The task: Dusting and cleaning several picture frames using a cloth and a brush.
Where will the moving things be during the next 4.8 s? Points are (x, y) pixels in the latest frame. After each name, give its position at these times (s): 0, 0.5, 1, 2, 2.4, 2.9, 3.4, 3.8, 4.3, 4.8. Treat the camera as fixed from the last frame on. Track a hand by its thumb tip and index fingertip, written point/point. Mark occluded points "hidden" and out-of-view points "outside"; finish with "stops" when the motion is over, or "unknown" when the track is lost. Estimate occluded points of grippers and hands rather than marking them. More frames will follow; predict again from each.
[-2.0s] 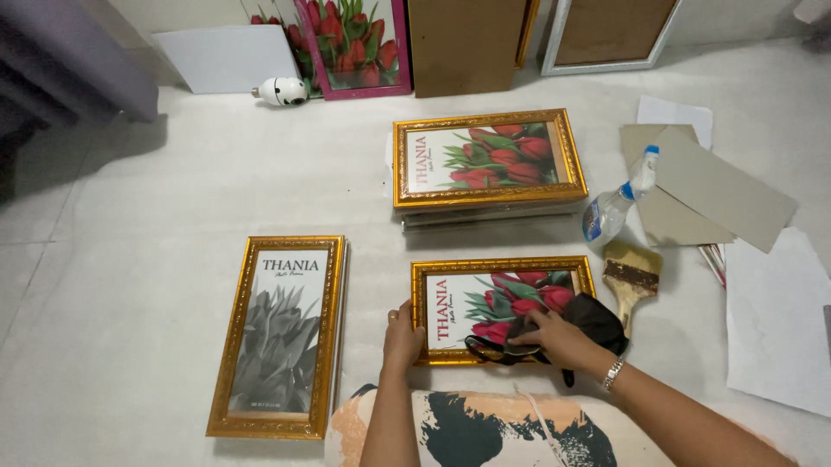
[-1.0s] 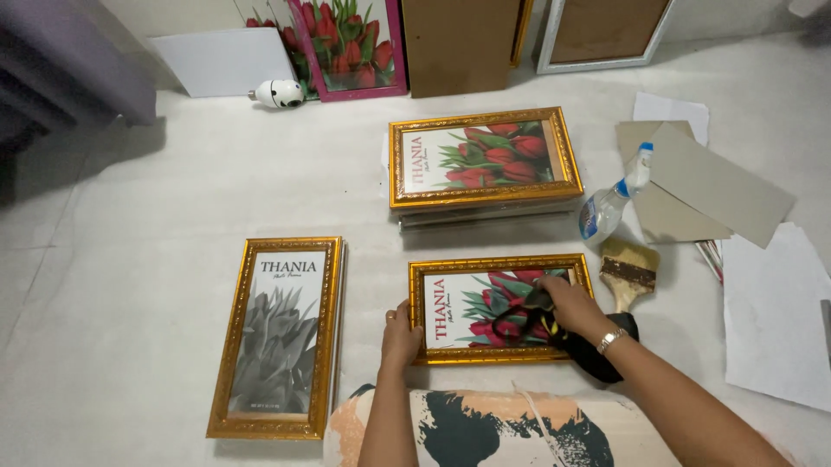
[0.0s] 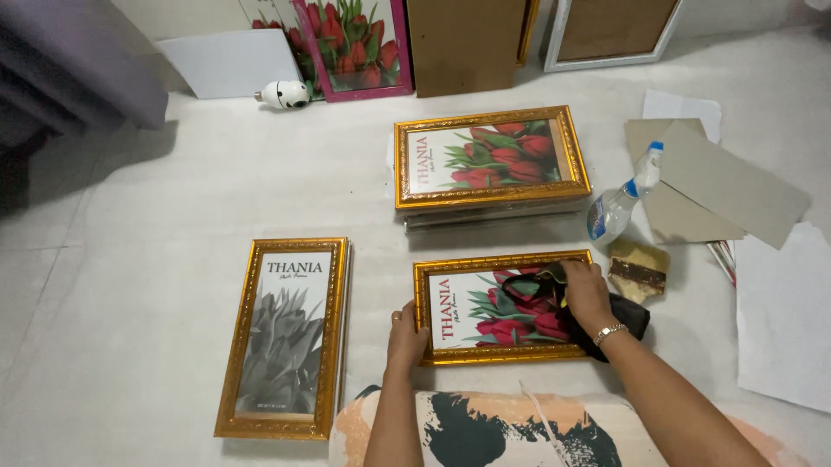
black cloth: (582, 305) (588, 353) (500, 358) (454, 339) (494, 340) (546, 336) (464, 322) (547, 332) (472, 329) (520, 318)
left hand: (425, 329)/(412, 303) (426, 330)/(413, 303) (426, 330)/(414, 308) (442, 340)/(445, 327) (510, 339)/(512, 333) (592, 344)/(584, 328) (478, 335)/(473, 306) (586, 323)/(589, 314) (474, 306)/(467, 291) (530, 302)/(532, 287)
right hand: (571, 287)/(562, 263) (586, 345)/(581, 324) (475, 341)/(468, 328) (569, 344)/(566, 326) (600, 324)/(598, 312) (590, 304)/(594, 293) (590, 301)/(599, 287) (610, 297)/(610, 284) (594, 300)/(598, 290) (595, 300)/(599, 285)

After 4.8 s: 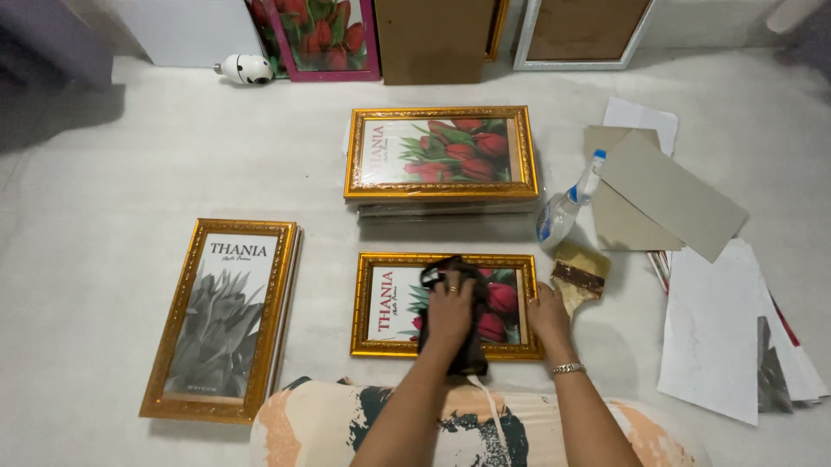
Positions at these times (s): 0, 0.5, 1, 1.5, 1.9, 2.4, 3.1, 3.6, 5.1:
black cloth: (456, 311) (394, 310) (486, 310) (421, 307) (388, 303) (483, 306) (380, 316) (457, 322) (462, 323)
left hand: (467, 296)/(471, 282) (401, 279)/(397, 275) (518, 282)/(518, 275) (437, 290)/(455, 273) (392, 284)/(385, 268) (514, 291)/(516, 269) (391, 309)/(383, 285) (500, 319)/(504, 297) (496, 334)/(514, 320)

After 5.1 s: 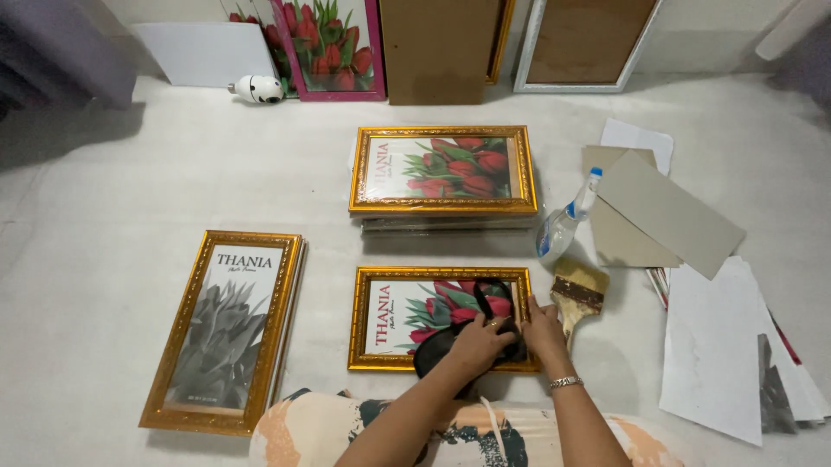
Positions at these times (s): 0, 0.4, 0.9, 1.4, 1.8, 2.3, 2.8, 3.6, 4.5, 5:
black cloth: (461, 340) (383, 345) (413, 346) (447, 346) (367, 346) (435, 340) (412, 329) (454, 333) (372, 330) (471, 329)
left hand: (495, 351)/(513, 337) (389, 346)/(401, 334) (446, 352)/(465, 338) (479, 351)/(495, 335) (365, 346)/(377, 330) (479, 336)/(488, 324) (442, 335)/(455, 308) (496, 342)/(498, 313) (394, 305)/(377, 287) (502, 308)/(493, 286)

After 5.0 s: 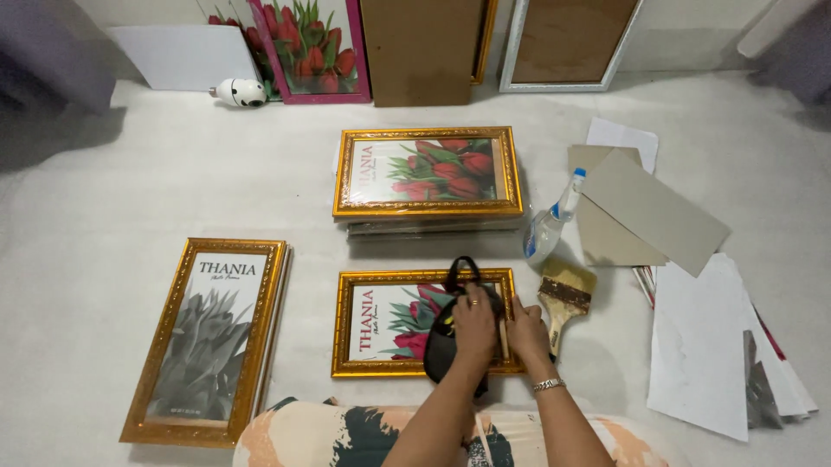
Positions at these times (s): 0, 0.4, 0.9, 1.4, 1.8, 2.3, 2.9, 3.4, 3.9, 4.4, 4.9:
black cloth: (457, 331) (447, 326) (360, 332) (436, 331) (455, 322) (447, 340) (442, 327) (413, 328) (398, 353) (382, 324) (364, 346)
left hand: (488, 309)/(478, 288) (474, 316)/(483, 292) (376, 311)/(366, 292) (469, 313)/(464, 288) (488, 321)/(500, 295) (484, 353)/(495, 342) (485, 329)/(490, 303) (455, 327)/(469, 305) (441, 360)/(452, 336) (416, 309)/(427, 288) (391, 351)/(404, 327)
right hand: (510, 322)/(516, 297) (511, 322)/(517, 296) (513, 321)/(519, 298) (512, 321)/(519, 296) (514, 322)/(519, 296) (512, 320)/(516, 297) (511, 295)/(520, 305) (512, 318)/(518, 296) stops

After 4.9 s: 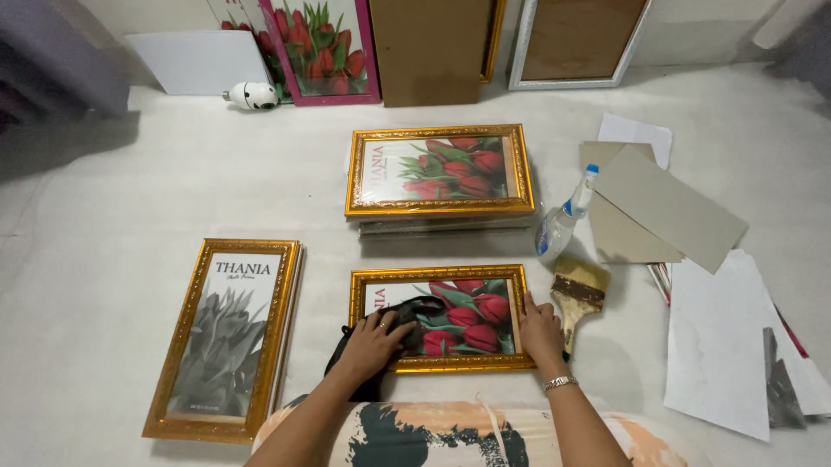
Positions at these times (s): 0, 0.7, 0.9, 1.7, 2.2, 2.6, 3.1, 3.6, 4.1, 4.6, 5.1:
black cloth: (374, 342) (352, 355) (356, 350) (352, 361) (362, 326) (359, 334) (359, 353) (385, 339) (393, 316) (421, 348) (429, 316)
left hand: (401, 347)/(413, 324) (374, 356)/(375, 330) (378, 354)/(377, 321) (368, 366)/(369, 343) (372, 302)/(376, 282) (372, 319)/(375, 298) (377, 343)/(383, 324) (426, 327)/(414, 301) (416, 299)/(430, 286) (445, 344)/(458, 328) (452, 293)/(461, 279)

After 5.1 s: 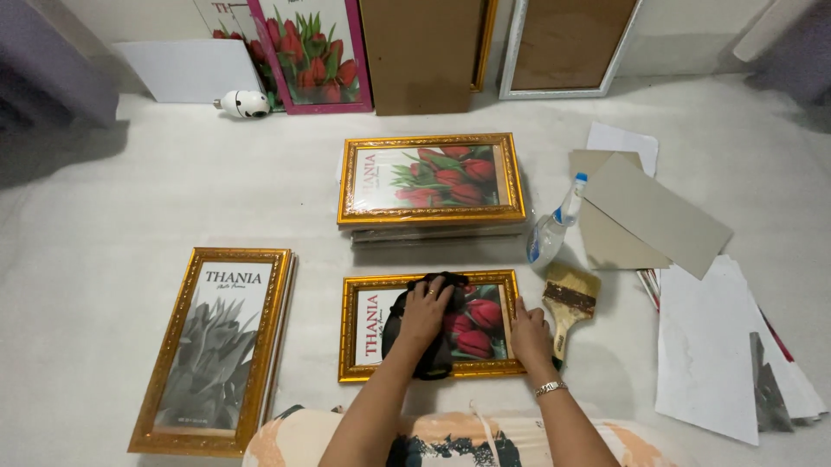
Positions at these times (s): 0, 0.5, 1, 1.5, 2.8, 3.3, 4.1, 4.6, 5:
black cloth: (421, 324) (447, 354) (459, 353) (466, 324) (431, 330) (391, 341) (410, 346) (420, 355) (438, 355)
left hand: (444, 301)/(453, 287) (477, 350)/(487, 334) (491, 357)/(505, 339) (488, 303)/(493, 286) (441, 300)/(448, 293) (393, 311)/(388, 295) (420, 330)/(428, 304) (452, 328)/(456, 311) (458, 345)/(471, 331)

